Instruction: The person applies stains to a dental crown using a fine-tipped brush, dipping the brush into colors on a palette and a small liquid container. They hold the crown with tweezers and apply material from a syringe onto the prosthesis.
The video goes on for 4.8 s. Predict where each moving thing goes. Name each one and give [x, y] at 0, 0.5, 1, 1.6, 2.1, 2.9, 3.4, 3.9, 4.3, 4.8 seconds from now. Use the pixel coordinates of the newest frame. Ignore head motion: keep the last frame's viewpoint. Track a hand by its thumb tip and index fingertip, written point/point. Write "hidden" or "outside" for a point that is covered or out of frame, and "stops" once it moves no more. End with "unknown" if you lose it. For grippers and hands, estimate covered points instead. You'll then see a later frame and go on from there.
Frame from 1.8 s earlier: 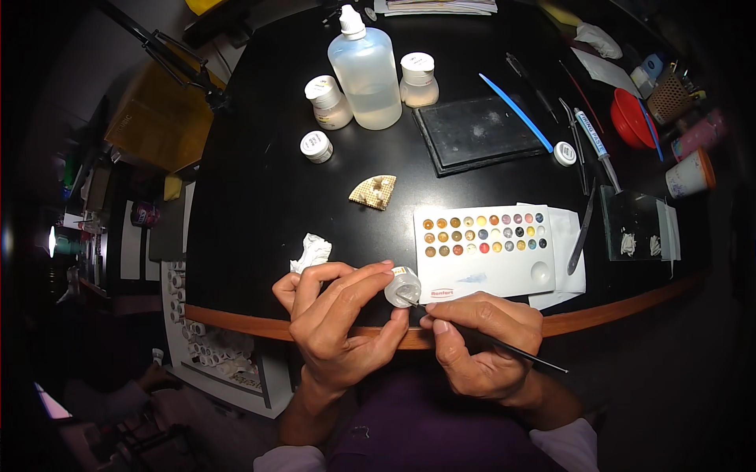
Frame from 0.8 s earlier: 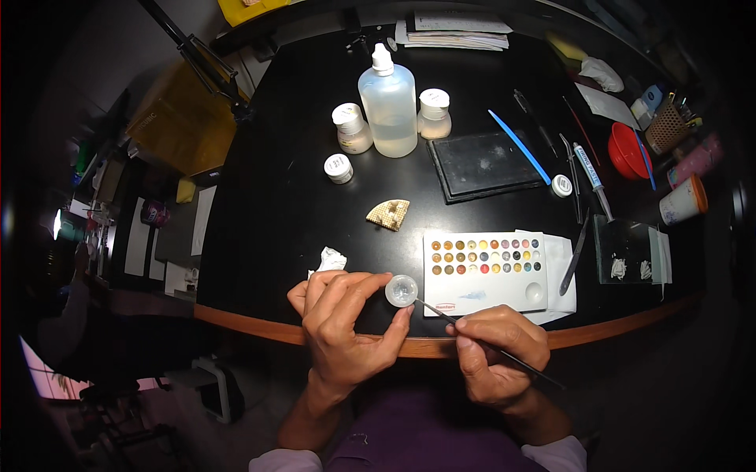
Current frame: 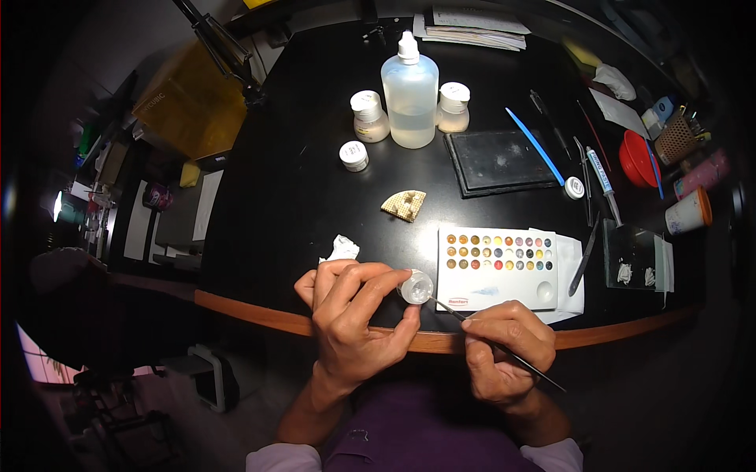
small clear round jar: [417, 287] [417, 291] [418, 290] [410, 273] stops
thin black fine-tipped brush: [499, 345] [500, 344] [500, 343] [522, 331] [523, 337] [521, 329] [559, 292] [531, 296] [523, 297] [522, 294]
wedge-shaped honeycomb tray with dental crowns: [405, 205] [405, 205] [405, 205] [405, 205] [405, 205] [405, 205] [477, 187] [486, 199] stops
left hand: [409, 305]/[405, 277] [404, 308]/[407, 282] [404, 309]/[408, 284] [410, 295]/[395, 265] [380, 229]/[388, 139] [402, 229]/[416, 140] [454, 221]/[483, 94] [459, 234]/[493, 103] [457, 236]/[492, 106] [457, 235]/[488, 108]
right hand: [474, 334]/[470, 324] [469, 330]/[468, 321] [470, 330]/[470, 322] [498, 326]/[500, 315] [505, 331]/[505, 319] [499, 327]/[507, 314] [524, 266]/[555, 262] [494, 267]/[525, 270] [489, 267]/[516, 269] [487, 267]/[514, 269]

